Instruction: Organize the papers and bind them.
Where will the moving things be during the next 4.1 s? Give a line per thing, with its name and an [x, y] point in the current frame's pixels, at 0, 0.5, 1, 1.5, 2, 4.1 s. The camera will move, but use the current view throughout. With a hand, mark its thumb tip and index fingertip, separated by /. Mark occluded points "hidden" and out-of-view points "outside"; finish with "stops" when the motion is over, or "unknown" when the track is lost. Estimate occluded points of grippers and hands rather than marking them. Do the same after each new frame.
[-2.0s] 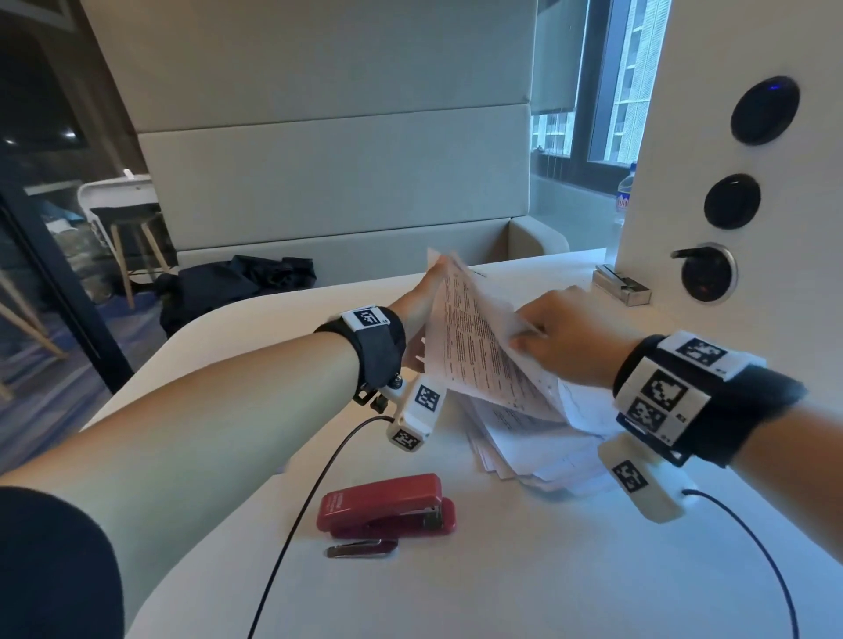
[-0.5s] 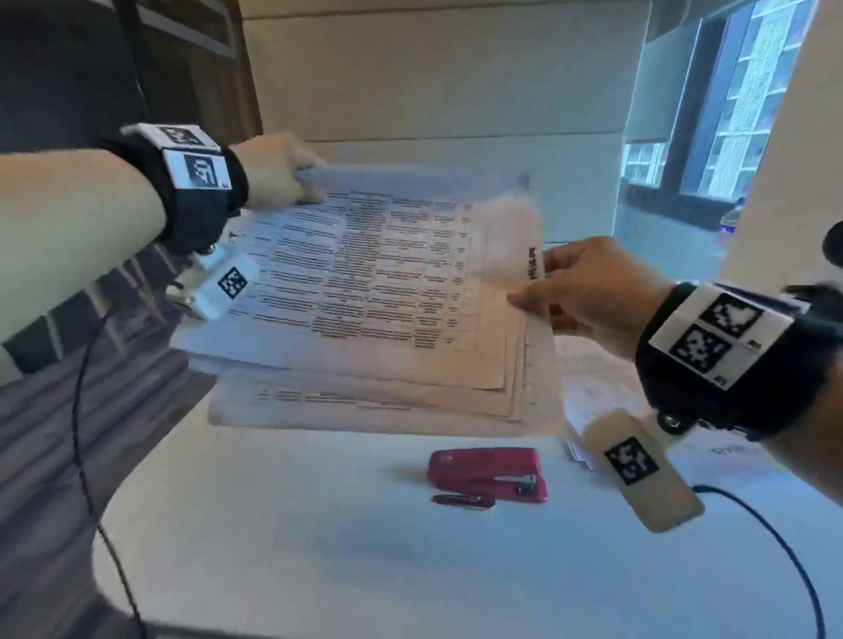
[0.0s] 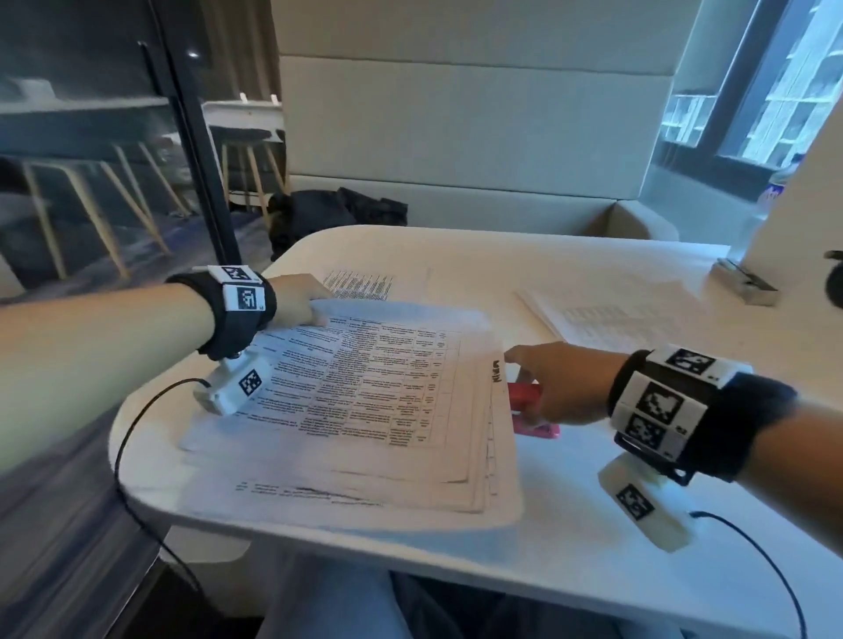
red stapler: [529, 406] [552, 377] [473, 408] [455, 408] [448, 408] [482, 412]
paper set with dense printed tables: [362, 402] [341, 437] [349, 473] stops
left hand: [324, 324]/[324, 330] [370, 352]/[386, 290] [444, 471]/[445, 379] [452, 468]/[456, 367] [452, 466]/[458, 375] [420, 454]/[438, 372]
right hand: [516, 419]/[505, 384] [549, 373]/[553, 371] [477, 416]/[472, 406] [450, 422]/[452, 403] [442, 423]/[440, 389] [418, 419]/[444, 398]

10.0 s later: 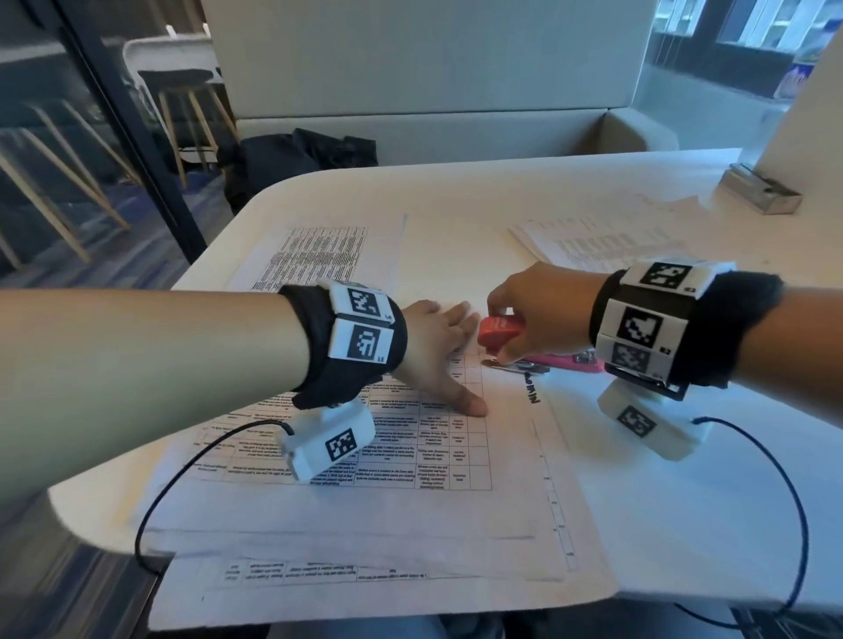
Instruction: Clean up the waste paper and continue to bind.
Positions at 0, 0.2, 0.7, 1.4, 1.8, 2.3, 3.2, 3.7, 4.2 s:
red stapler: [527, 348] [507, 338] [480, 339] [520, 350] [538, 346] [551, 352] [535, 369] [544, 369] hidden
left hand: [488, 410]/[477, 308] [490, 411]/[484, 310] [495, 405]/[492, 330] [492, 410]/[492, 313] [487, 411]/[481, 307] [474, 360]/[476, 334] [473, 369]/[490, 358] [420, 349]/[411, 351] unknown
right hand: [486, 355]/[492, 324] [480, 349]/[489, 330] [471, 361]/[469, 328] [478, 354]/[470, 326] [467, 351]/[477, 321] [481, 357]/[502, 329] [483, 392]/[491, 350] [486, 394]/[497, 361] unknown

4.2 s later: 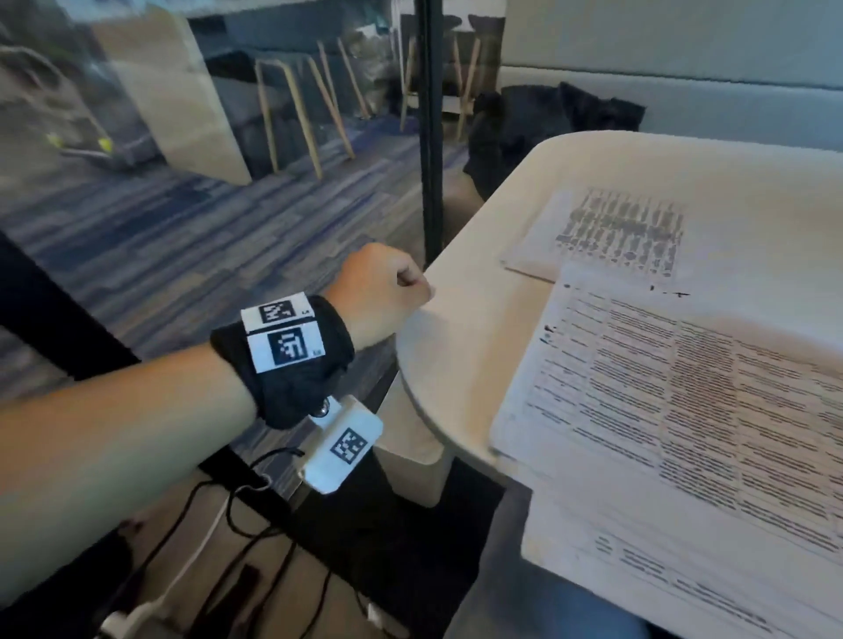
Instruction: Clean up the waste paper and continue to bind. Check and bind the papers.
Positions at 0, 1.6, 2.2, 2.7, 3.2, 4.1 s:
paper set with dense printed tables: [698, 428] [698, 428] [698, 428] [698, 428] [656, 447] outside

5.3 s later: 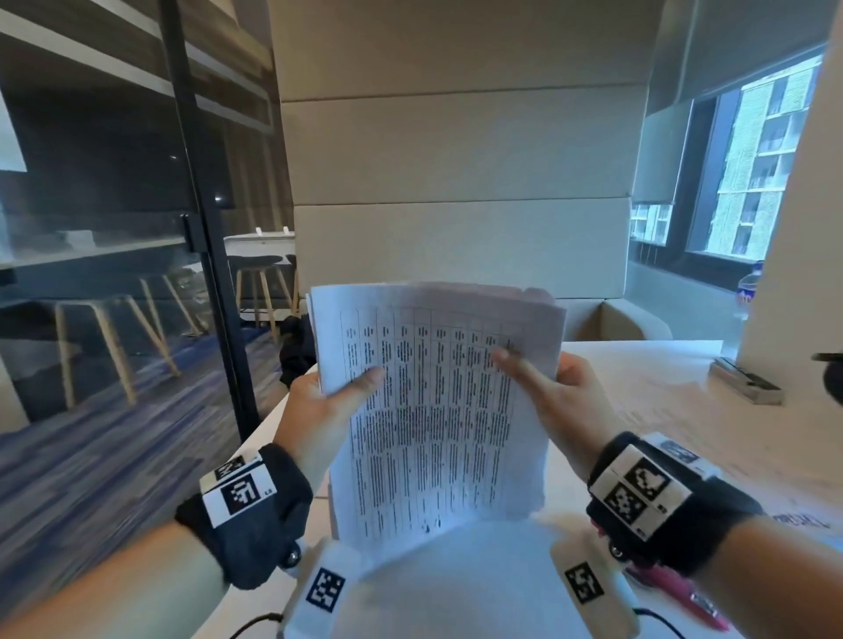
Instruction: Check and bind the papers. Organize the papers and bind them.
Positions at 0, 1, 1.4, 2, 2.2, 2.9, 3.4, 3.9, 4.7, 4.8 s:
red stapler: [669, 582] [669, 582] [669, 582] [600, 474] [609, 303] [513, 246] [567, 328] [541, 548] [569, 559] [569, 559]
paper set with dense printed tables: [435, 415] [449, 395] [461, 421] [447, 447] [457, 444] [543, 529] [406, 426] [370, 425] [400, 461] [400, 461]
left hand: [385, 366]/[382, 351] [397, 354]/[394, 331] [425, 426]/[415, 425] [388, 412]/[388, 404] [399, 408]/[409, 406] [470, 427]/[452, 470] [354, 376]/[361, 379] [334, 398]/[311, 403] [461, 416]/[444, 405] [518, 427]/[504, 419]
right hand: [489, 347]/[490, 374] [520, 338]/[516, 340] [497, 497]/[512, 456] [574, 443]/[598, 461] [616, 260]/[588, 288] [525, 205]/[494, 276] [540, 317]/[572, 301] [517, 569]/[513, 541] [587, 468]/[598, 467] [620, 479]/[629, 465]

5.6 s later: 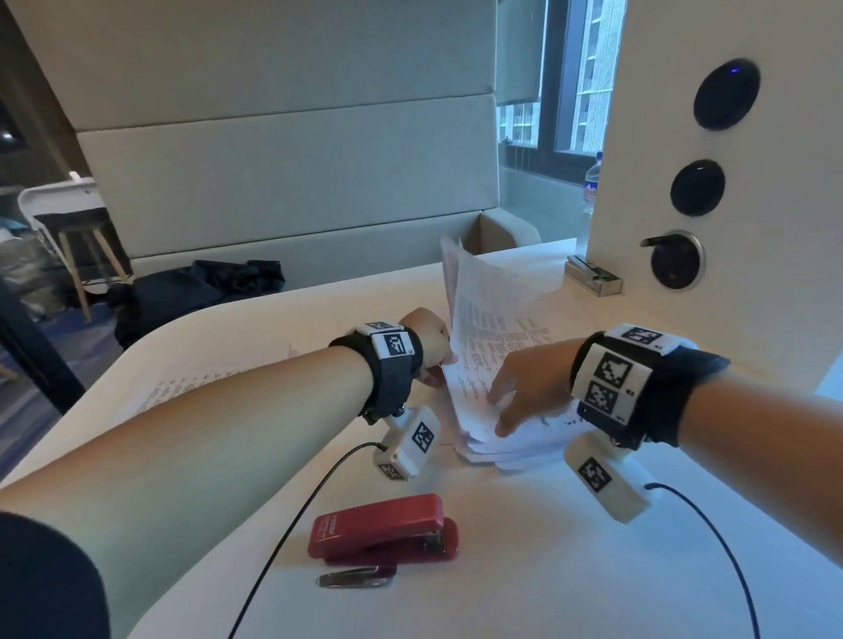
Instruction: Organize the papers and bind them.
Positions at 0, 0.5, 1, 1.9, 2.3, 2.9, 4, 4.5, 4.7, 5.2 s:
red stapler: [383, 532] [383, 532] [383, 532] [383, 532] [402, 536] [359, 540] [306, 599] [325, 600] [333, 601] [353, 603]
paper set with lighter printed columns: [507, 336] [478, 249] [408, 207] outside outside outside stops
left hand: [453, 358]/[456, 357] [399, 284]/[383, 283] [355, 279]/[340, 273] [43, 497]/[39, 517] [61, 532]/[55, 512] outside/[325, 515] outside/[347, 506] unknown
right hand: [493, 432]/[491, 405] [531, 214]/[592, 81] [523, 129]/[534, 132] [359, 509]/[361, 498] [402, 533]/[383, 498] [404, 509]/[373, 519] [313, 621]/[299, 571] unknown

